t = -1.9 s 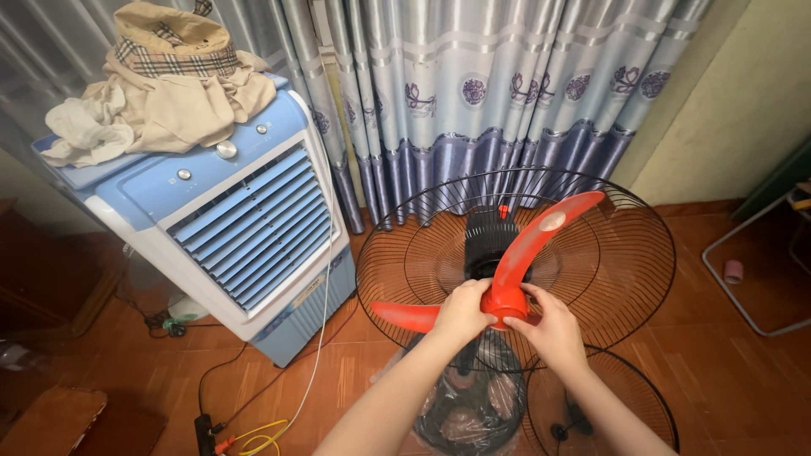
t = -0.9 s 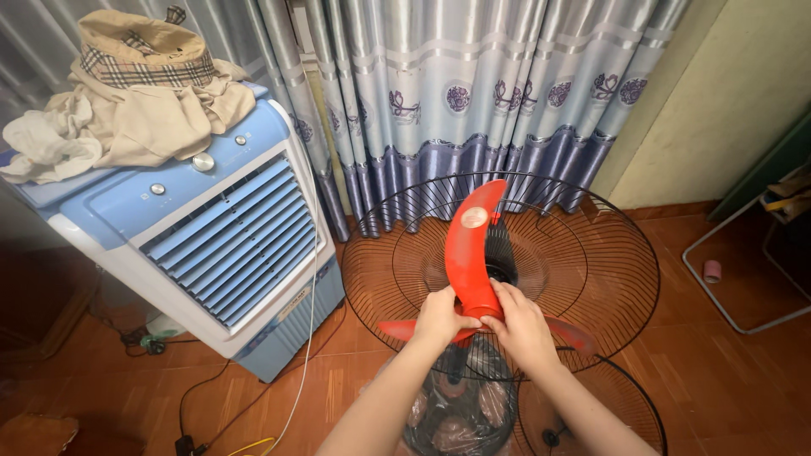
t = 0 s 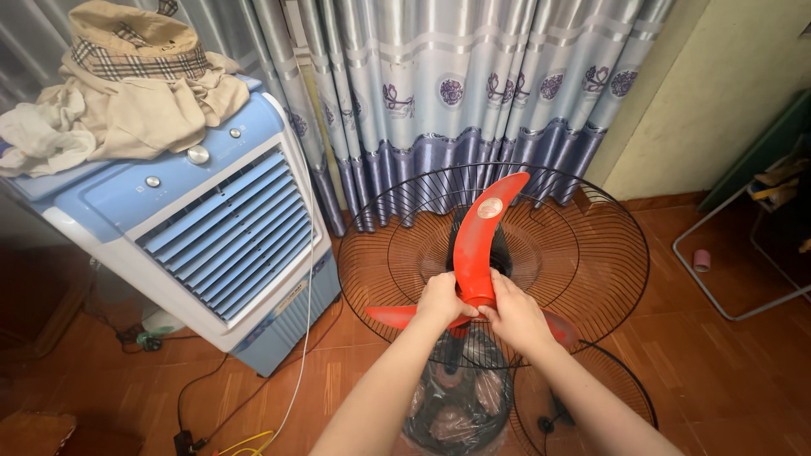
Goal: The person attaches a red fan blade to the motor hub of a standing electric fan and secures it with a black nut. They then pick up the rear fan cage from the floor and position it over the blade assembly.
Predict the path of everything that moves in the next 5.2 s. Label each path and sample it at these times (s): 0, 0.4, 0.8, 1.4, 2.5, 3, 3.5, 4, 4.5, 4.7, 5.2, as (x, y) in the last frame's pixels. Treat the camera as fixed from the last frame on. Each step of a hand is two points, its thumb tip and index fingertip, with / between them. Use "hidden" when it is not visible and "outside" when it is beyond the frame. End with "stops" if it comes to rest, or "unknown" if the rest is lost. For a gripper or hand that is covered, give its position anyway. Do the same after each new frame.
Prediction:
left hand: (474, 316)/(464, 286) (475, 314)/(468, 285) (476, 318)/(474, 279) (470, 291)/(479, 276) (492, 273)/(468, 281) (492, 272)/(470, 277) (490, 274)/(472, 280) (488, 278)/(478, 288) (492, 276)/(484, 289) stops
right hand: (483, 310)/(494, 267) (486, 309)/(495, 265) (491, 315)/(499, 272) (489, 316)/(507, 278) stops

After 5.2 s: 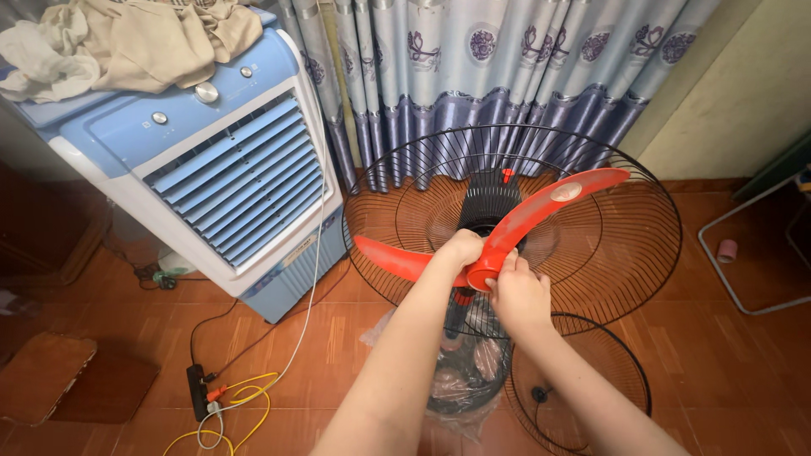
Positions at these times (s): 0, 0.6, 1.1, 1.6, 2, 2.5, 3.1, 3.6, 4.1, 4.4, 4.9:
left hand: (499, 240)/(495, 255) (495, 239)/(486, 250) (473, 224)/(468, 224) (474, 270)/(487, 245) (484, 285)/(491, 254) (485, 271)/(493, 257) (489, 248)/(500, 235) (482, 265)/(493, 250) (505, 246)/(500, 261) (492, 247)/(485, 258) (498, 253)/(491, 263)
right hand: (490, 284)/(514, 251) (487, 285)/(512, 255) (481, 280)/(508, 258) (466, 274)/(497, 270) (469, 284)/(503, 272) (462, 278)/(516, 271) (480, 271)/(507, 272) (484, 267)/(515, 273) (471, 272)/(524, 264) (473, 278)/(518, 261) (464, 275)/(513, 254)

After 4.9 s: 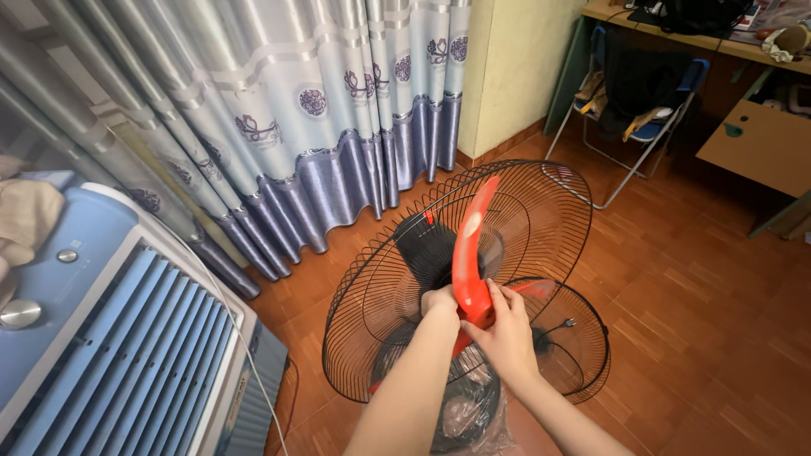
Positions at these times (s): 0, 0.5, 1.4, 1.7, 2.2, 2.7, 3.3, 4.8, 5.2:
left hand: (465, 279)/(460, 289) (447, 248)/(443, 243) (465, 279)/(463, 277) (469, 294)/(465, 302) (462, 293)/(450, 299) (462, 292)/(453, 297) (463, 294)/(452, 298) (472, 291)/(463, 286) (474, 265)/(468, 264)
right hand: (464, 324)/(492, 278) (462, 329)/(482, 277) (470, 337)/(495, 289) (469, 330)/(501, 288) (466, 326)/(498, 284) (465, 325)/(497, 285) (464, 330)/(499, 291) (470, 311)/(479, 296) (472, 294)/(477, 297)

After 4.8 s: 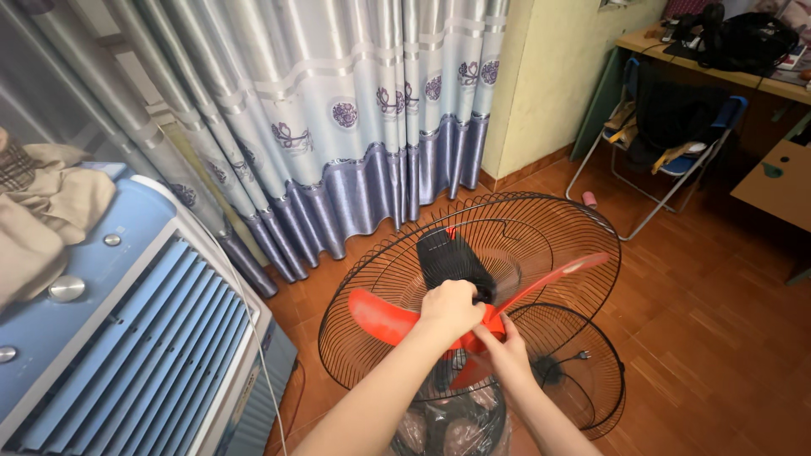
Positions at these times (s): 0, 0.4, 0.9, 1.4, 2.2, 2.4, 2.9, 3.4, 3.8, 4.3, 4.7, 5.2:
black standing fan with rear wire guard: (455, 269) (454, 272) (468, 277) (467, 276) (456, 284) (452, 286) (447, 282) (450, 282) (452, 285) (455, 284) (460, 287) (461, 288)
left hand: (481, 306)/(473, 301) (486, 281)/(479, 279) (478, 238)/(493, 220) (520, 188)/(527, 175) (486, 196)/(453, 209) (477, 203)/(457, 230) (458, 212)/(446, 247) (461, 222)/(447, 262) (465, 225)/(449, 267) (467, 227)/(451, 265) (467, 231)/(452, 265) (465, 233)/(451, 264)
right hand: (479, 326)/(490, 313) (482, 309)/(487, 314) (487, 297)/(495, 319) (489, 314)/(497, 321) (507, 305)/(487, 321) (505, 304)/(484, 316) (494, 297)/(475, 310) (498, 310)/(482, 321) (489, 328)/(483, 336) (493, 331)/(486, 337) (507, 324)/(495, 345) (503, 324)/(495, 344)

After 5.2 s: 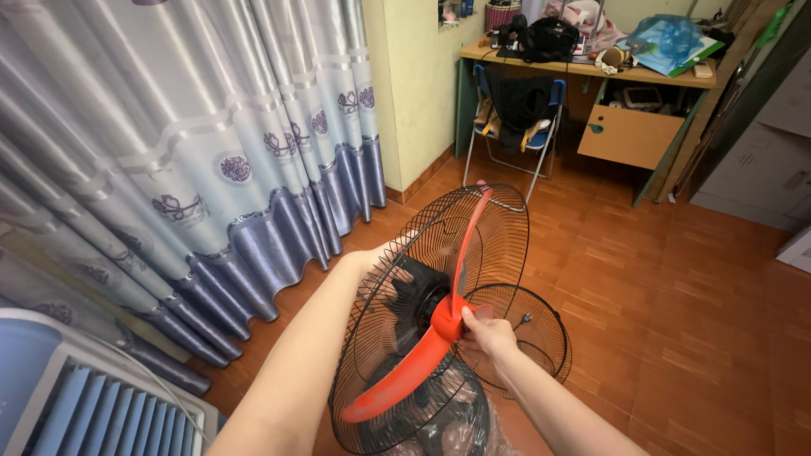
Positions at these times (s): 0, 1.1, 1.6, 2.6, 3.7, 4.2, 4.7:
black standing fan with rear wire guard: (419, 293) (418, 291) (417, 288) (409, 294) (391, 290) stops
left hand: (409, 241)/(404, 275) (414, 245)/(407, 274) (413, 250)/(405, 277) (434, 196)/(425, 212) (570, 198)/(554, 206) (555, 210)/(531, 224) (569, 219)/(547, 233)
right hand: (466, 309)/(465, 330) (465, 311)/(472, 315) (465, 308)/(467, 317) (486, 294)/(486, 295) (581, 215)/(559, 225) (605, 217)/(582, 228) (612, 226)/(589, 238)

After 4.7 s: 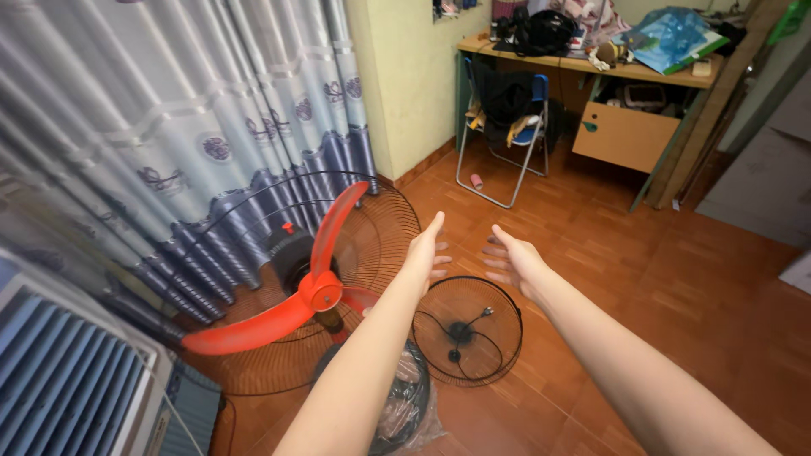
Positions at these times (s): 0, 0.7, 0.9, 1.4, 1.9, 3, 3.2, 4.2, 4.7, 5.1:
left hand: (440, 216)/(441, 230) (503, 209)/(495, 223) (506, 209)/(500, 224) (492, 214)/(483, 227) (485, 232)/(479, 247) (478, 258)/(459, 262) (475, 256)/(456, 257) (467, 314)/(453, 295) (463, 357)/(456, 341) (462, 353)/(454, 339)
right hand: (496, 228)/(488, 239) (538, 224)/(532, 237) (540, 225)/(536, 238) (532, 224)/(529, 237) (524, 236)/(522, 249) (496, 268)/(500, 273) (492, 271)/(495, 274) (476, 327)/(478, 312) (480, 364)/(469, 350) (478, 363)/(468, 350)

